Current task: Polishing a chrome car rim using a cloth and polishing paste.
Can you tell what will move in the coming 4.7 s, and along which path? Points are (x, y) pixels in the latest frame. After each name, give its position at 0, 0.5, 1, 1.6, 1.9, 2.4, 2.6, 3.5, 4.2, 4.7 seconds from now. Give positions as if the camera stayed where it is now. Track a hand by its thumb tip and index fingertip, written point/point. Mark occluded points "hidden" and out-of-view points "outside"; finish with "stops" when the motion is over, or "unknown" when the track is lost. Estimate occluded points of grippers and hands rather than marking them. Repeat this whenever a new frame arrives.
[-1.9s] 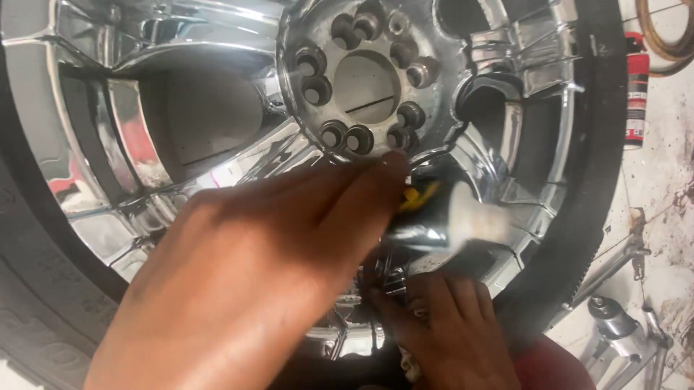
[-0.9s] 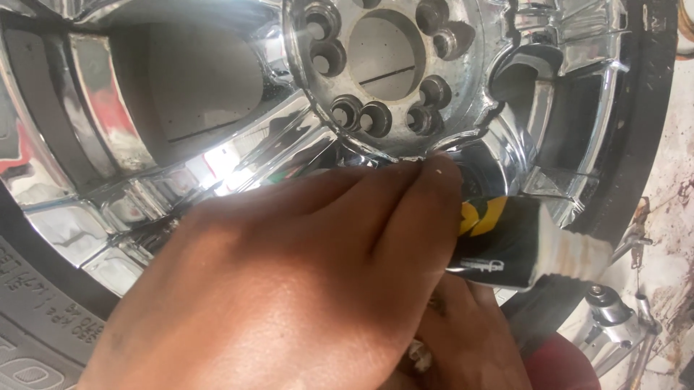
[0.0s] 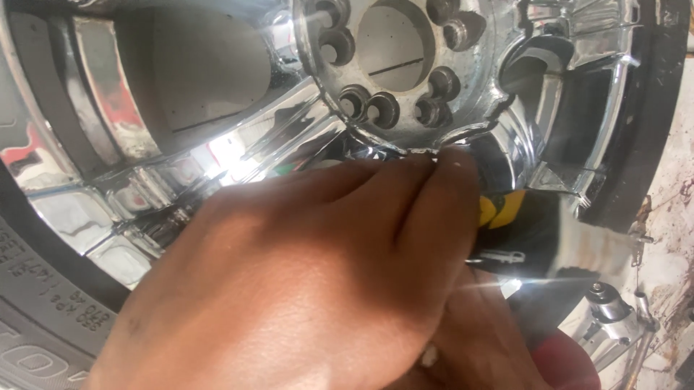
black polishing paste tube with white nozzle: (518, 232) (502, 219) (495, 220) (492, 230) (512, 241) (514, 245) (513, 244) (504, 238) (502, 234) (504, 229)
stained beige polishing cloth: (429, 355) hidden hidden hidden hidden (440, 306) (432, 301) (426, 303) (395, 325) (440, 292)
left hand: (452, 235)/(444, 169) (422, 216)/(422, 165) (417, 240)/(410, 160) (381, 252)/(400, 197) (421, 256)/(417, 209) (399, 272)/(443, 175) (397, 307)/(449, 173) (384, 286)/(438, 172) (378, 263)/(431, 186) (366, 248)/(431, 177)
right hand: (391, 322)/(386, 270) (460, 330)/(439, 271) (498, 279)/(472, 247) (369, 370)/(376, 271) (389, 351)/(391, 266) (373, 377)/(378, 282) (371, 377)/(377, 296) (375, 376)/(377, 306) (389, 383)/(384, 303) (469, 300)/(459, 273)

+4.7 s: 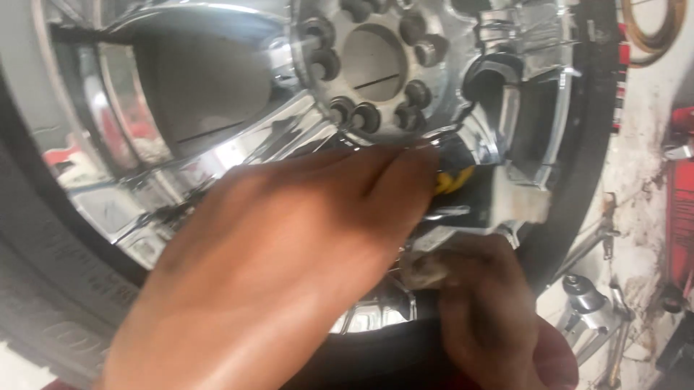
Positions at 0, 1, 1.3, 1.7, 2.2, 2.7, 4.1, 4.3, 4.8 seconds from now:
black polishing paste tube with white nozzle: (464, 196) (440, 204) (446, 206) (449, 206) (447, 207) (448, 211) (450, 219) (436, 206) (421, 194)
stained beige polishing cloth: (427, 269) (460, 271) (443, 280) (402, 269) (405, 261) (429, 251) (404, 257) (403, 252) (408, 247)
left hand: (354, 218)/(405, 156) (341, 232)/(405, 154) (346, 228)/(404, 159) (353, 231)/(405, 165) (357, 231)/(414, 160) (341, 233)/(419, 166) (345, 235)/(413, 164) (345, 235)/(408, 164) (326, 222)/(397, 161)
right hand: (454, 276)/(443, 250) (445, 292)/(458, 288) (436, 295)/(466, 284) (369, 357)/(368, 272) (366, 352)/(370, 282) (379, 352)/(376, 302) (333, 377)/(379, 269) (331, 369)/(370, 265) (329, 368)/(365, 273)

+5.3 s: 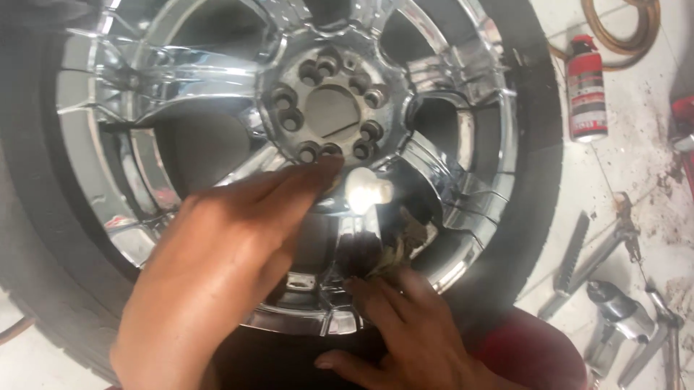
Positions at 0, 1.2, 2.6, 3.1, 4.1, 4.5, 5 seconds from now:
black polishing paste tube with white nozzle: (340, 193) (329, 205) (404, 227) (408, 226) (358, 202) (351, 200) (387, 236)
stained beige polishing cloth: (390, 247) (379, 245) (390, 258) (389, 268) (360, 273) (357, 273) (469, 288)
left hand: (278, 237)/(332, 165) (282, 232)/(333, 169) (324, 256)/(372, 201) (338, 256)/(387, 197) (285, 235)/(347, 172) (291, 239)/(351, 172) (316, 264)/(388, 211)
right hand: (332, 361)/(355, 277) (314, 362)/(335, 265) (364, 322)/(360, 284) (325, 359)/(345, 285) (356, 327)/(357, 299) (322, 339)/(334, 297) (448, 279)/(453, 282)

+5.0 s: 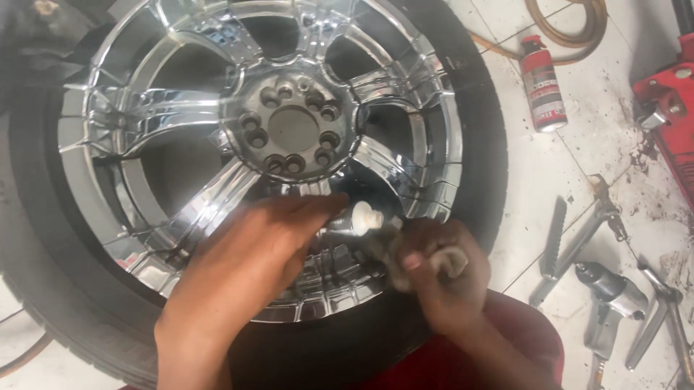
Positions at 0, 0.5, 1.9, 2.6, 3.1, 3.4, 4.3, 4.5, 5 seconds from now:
black polishing paste tube with white nozzle: (343, 220) (355, 242) (362, 215) (364, 216) (371, 241) (366, 243) (345, 205) stops
stained beige polishing cloth: (425, 260) (409, 298) (479, 225) (494, 192) (462, 230) (438, 237) (452, 187) (446, 175) (426, 170)
left hand: (288, 250)/(339, 198) (300, 263)/(363, 217) (289, 247)/(326, 203) (301, 240)/(325, 194) (308, 253)/(343, 213) (305, 261)/(348, 220) (294, 247)/(309, 203) (290, 240)/(306, 194) (300, 246)/(308, 208)
right hand: (407, 254)/(412, 257) (369, 299)/(400, 234) (400, 320)/(372, 253) (420, 283)/(424, 212) (436, 258)/(444, 201) (414, 315)/(413, 227) (410, 311)/(375, 246) (414, 303)/(377, 240) (402, 287)/(369, 241)

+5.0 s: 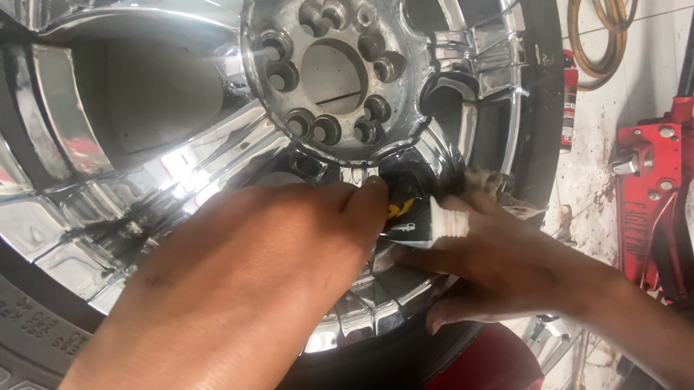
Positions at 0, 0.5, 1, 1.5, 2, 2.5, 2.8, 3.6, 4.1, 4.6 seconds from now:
black polishing paste tube with white nozzle: (408, 219) (422, 217) (434, 230) (439, 230) (440, 237) (441, 236) (436, 238) (432, 233) (417, 234) (422, 227)
stained beige polishing cloth: (488, 192) (509, 201) (503, 208) (516, 212) (512, 215) (514, 218) (497, 219) (523, 209) (503, 203) hidden
left hand: (327, 270)/(338, 210) (319, 263)/(350, 206) (357, 275)/(358, 233) (349, 261)/(362, 232) (354, 271)/(358, 244) (355, 271)/(358, 237) (352, 270)/(363, 226) (341, 266)/(358, 226) (322, 266)/(357, 214) (331, 262)/(357, 210)
right hand: (426, 329)/(388, 260) (418, 294)/(467, 299) (419, 285)/(420, 276) (417, 300)/(416, 290) (419, 292)/(416, 268) (427, 293)/(435, 278) (394, 334)/(390, 286) (458, 272)/(486, 294) (479, 272)/(483, 263) (409, 310)/(392, 290)

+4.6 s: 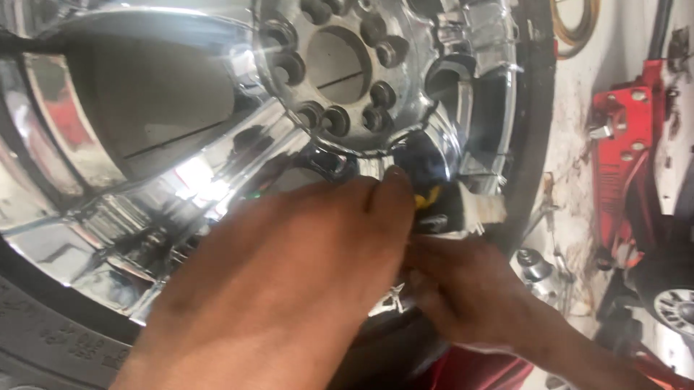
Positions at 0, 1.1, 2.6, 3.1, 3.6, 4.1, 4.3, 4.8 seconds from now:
black polishing paste tube with white nozzle: (438, 208) (437, 205) (410, 183) (421, 183) (406, 193) (411, 203) (403, 196) (398, 201)
stained beige polishing cloth: hidden hidden hidden (388, 252) (388, 252) (422, 239) (395, 253) (408, 234)
left hand: (352, 248)/(371, 195) (376, 304)/(384, 178) (319, 257)/(358, 166) (350, 284)/(367, 165) (343, 269)/(354, 170) (330, 287)/(357, 180) (333, 268)/(354, 166) (315, 274)/(349, 185)
right hand: (417, 287)/(398, 270) (426, 255)/(425, 241) (416, 237)/(412, 215) (412, 280)/(394, 228) (421, 272)/(407, 231) (439, 264)/(429, 231) (419, 279)/(408, 240) (410, 259)/(410, 231)

